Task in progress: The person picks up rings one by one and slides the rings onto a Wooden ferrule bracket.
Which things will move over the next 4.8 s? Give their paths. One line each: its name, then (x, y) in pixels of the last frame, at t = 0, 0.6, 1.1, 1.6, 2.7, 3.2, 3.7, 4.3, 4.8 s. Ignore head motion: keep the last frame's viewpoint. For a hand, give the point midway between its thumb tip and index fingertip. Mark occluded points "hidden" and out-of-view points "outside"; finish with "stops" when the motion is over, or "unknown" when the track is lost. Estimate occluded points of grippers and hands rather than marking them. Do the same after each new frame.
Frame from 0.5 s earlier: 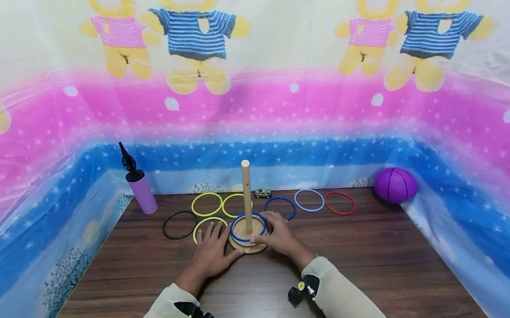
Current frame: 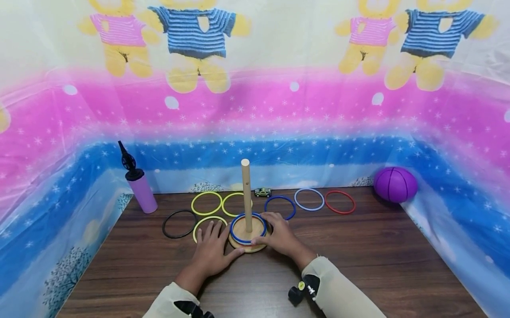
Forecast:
right hand: (251, 224) (252, 223) (256, 217) (265, 211) (276, 205) (278, 203) (277, 205) (275, 210) (276, 209)

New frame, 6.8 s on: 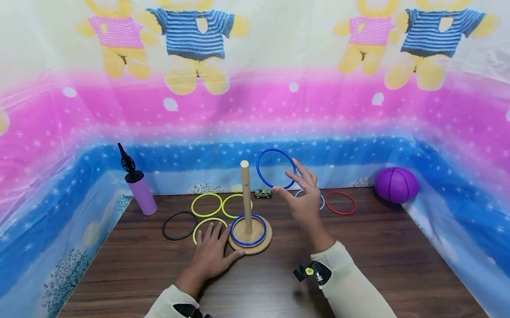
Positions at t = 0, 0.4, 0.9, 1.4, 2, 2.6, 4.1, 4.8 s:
dark blue plastic ring: (277, 169) (265, 165) (246, 185) (245, 201) (245, 214) (247, 219) (248, 228) (248, 228)
right hand: (273, 178) (262, 176) (245, 192) (246, 208) (247, 220) (247, 224) (248, 233) (248, 232)

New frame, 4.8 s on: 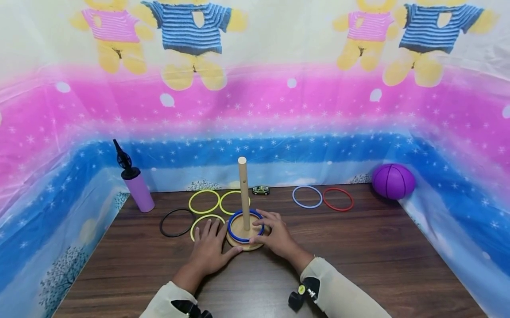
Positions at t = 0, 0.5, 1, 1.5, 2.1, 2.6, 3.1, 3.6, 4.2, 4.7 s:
right hand: (246, 229) (246, 229) (247, 227) (255, 220) (279, 202) (295, 196) (302, 194) (302, 197) stops

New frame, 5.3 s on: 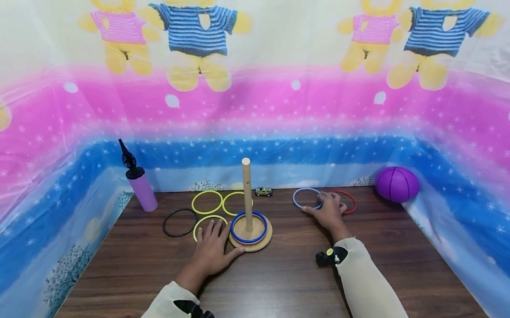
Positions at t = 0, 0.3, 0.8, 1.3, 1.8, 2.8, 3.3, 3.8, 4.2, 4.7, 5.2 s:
light blue plastic ring: (308, 199) (305, 198) (296, 200) (289, 195) (284, 177) (259, 163) (250, 185) (248, 205) (247, 215) (247, 220) (248, 223)
right hand: (303, 200) (301, 199) (293, 202) (287, 197) (283, 181) (261, 170) (253, 188) (251, 205) (249, 214) (248, 219) (249, 222)

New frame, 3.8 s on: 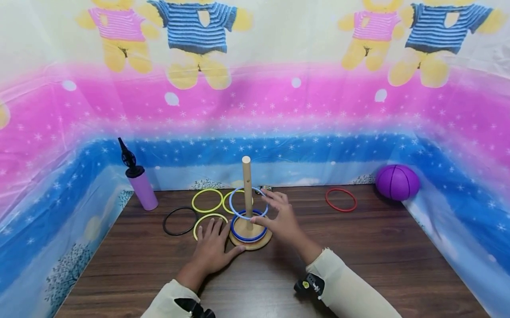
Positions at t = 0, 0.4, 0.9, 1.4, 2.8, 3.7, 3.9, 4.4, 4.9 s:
light blue plastic ring: (249, 203) (248, 214) (247, 218) (248, 221) stops
right hand: (251, 203) (249, 213) (249, 217) (249, 220) (249, 222) (265, 215) (276, 213) (300, 204) (321, 199)

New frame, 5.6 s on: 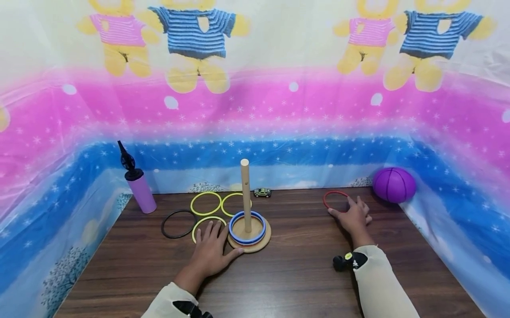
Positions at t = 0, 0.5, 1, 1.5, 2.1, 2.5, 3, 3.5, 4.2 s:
red plastic ring: (339, 202) (340, 203) (339, 203) (338, 198) (329, 184) (316, 176) (305, 171) (285, 167) (255, 172)
right hand: (330, 201) (330, 202) (330, 202) (331, 198) (322, 186) (312, 181) (300, 178) (281, 174) (256, 179)

